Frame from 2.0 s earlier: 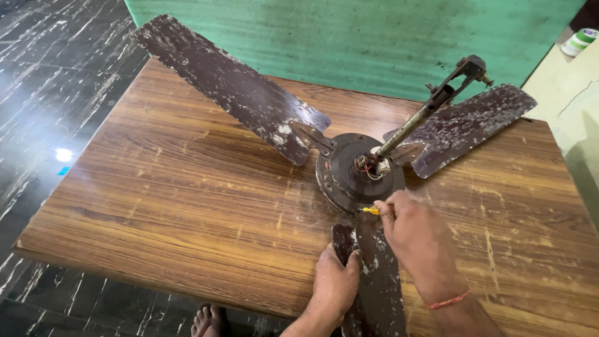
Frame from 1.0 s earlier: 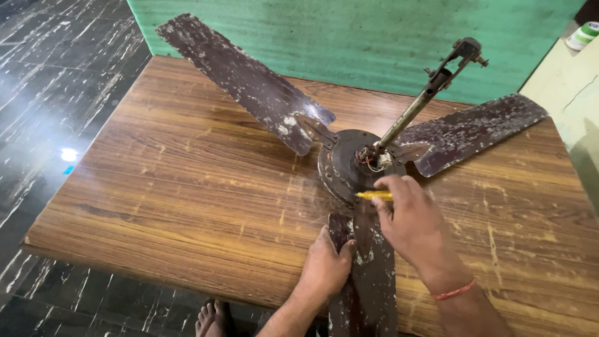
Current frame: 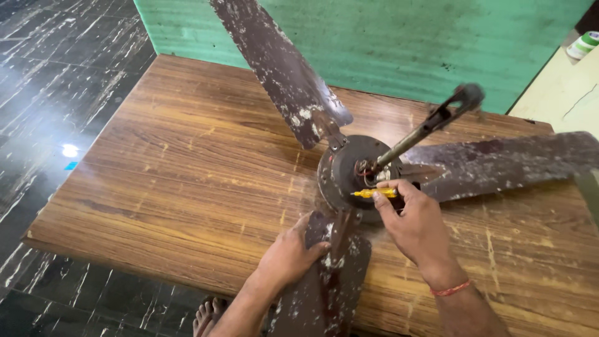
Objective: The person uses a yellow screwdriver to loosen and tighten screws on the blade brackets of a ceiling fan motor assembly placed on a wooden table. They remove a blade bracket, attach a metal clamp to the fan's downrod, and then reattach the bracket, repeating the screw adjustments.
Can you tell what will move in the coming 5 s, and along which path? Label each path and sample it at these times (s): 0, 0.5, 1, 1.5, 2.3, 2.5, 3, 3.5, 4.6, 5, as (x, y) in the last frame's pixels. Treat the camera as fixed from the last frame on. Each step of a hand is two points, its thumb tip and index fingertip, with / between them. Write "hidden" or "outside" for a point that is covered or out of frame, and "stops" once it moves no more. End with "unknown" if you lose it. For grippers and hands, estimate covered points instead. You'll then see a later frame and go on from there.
yellow screwdriver: (375, 193) (368, 203) (368, 205) (370, 204) (371, 203) (371, 204) (369, 209) (368, 213) (356, 212) (369, 204)
left hand: (328, 245)/(309, 210) (325, 256)/(308, 222) (330, 254)/(330, 234) (330, 254)/(331, 233) (331, 253)/(334, 234) (332, 253)/(335, 235) (331, 252)/(334, 235) (331, 251)/(331, 233) (329, 252)/(326, 234) (331, 251)/(332, 233)
right hand: (374, 195)/(379, 186) (362, 199)/(370, 198) (366, 204)/(373, 198) (368, 203)/(376, 198) (370, 202)/(377, 198) (370, 201)/(377, 198) (366, 205)/(385, 212) (369, 206)/(382, 205) (368, 218)/(362, 213) (366, 207)/(373, 201)

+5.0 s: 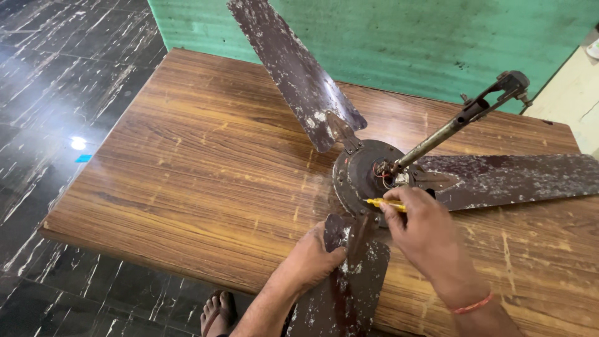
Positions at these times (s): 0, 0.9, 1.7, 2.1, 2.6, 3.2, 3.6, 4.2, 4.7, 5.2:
yellow screwdriver: (385, 203) (387, 207) (382, 210) (375, 212) (378, 211) (379, 212) (385, 213) (405, 213) stops
left hand: (345, 249)/(345, 231) (345, 250)/(338, 230) (345, 250)/(336, 230) stops
right hand: (382, 206)/(389, 200) (385, 200)/(394, 207) (384, 203)/(396, 197) (384, 213)/(383, 210) (386, 210)/(396, 215) (389, 214)/(388, 212) (388, 215)/(398, 216) (406, 214)/(409, 210) (401, 208)/(414, 214) (398, 209)/(408, 212)

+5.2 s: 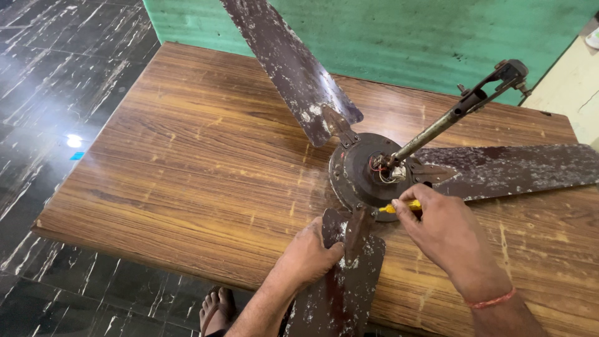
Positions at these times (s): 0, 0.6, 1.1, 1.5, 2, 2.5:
yellow screwdriver: (400, 207) (387, 204) (383, 206) stops
right hand: (394, 202)/(404, 206) (383, 205)/(390, 199) (381, 203)/(395, 208) (380, 210)/(380, 202) (380, 207)/(386, 200) (378, 207)/(387, 203)

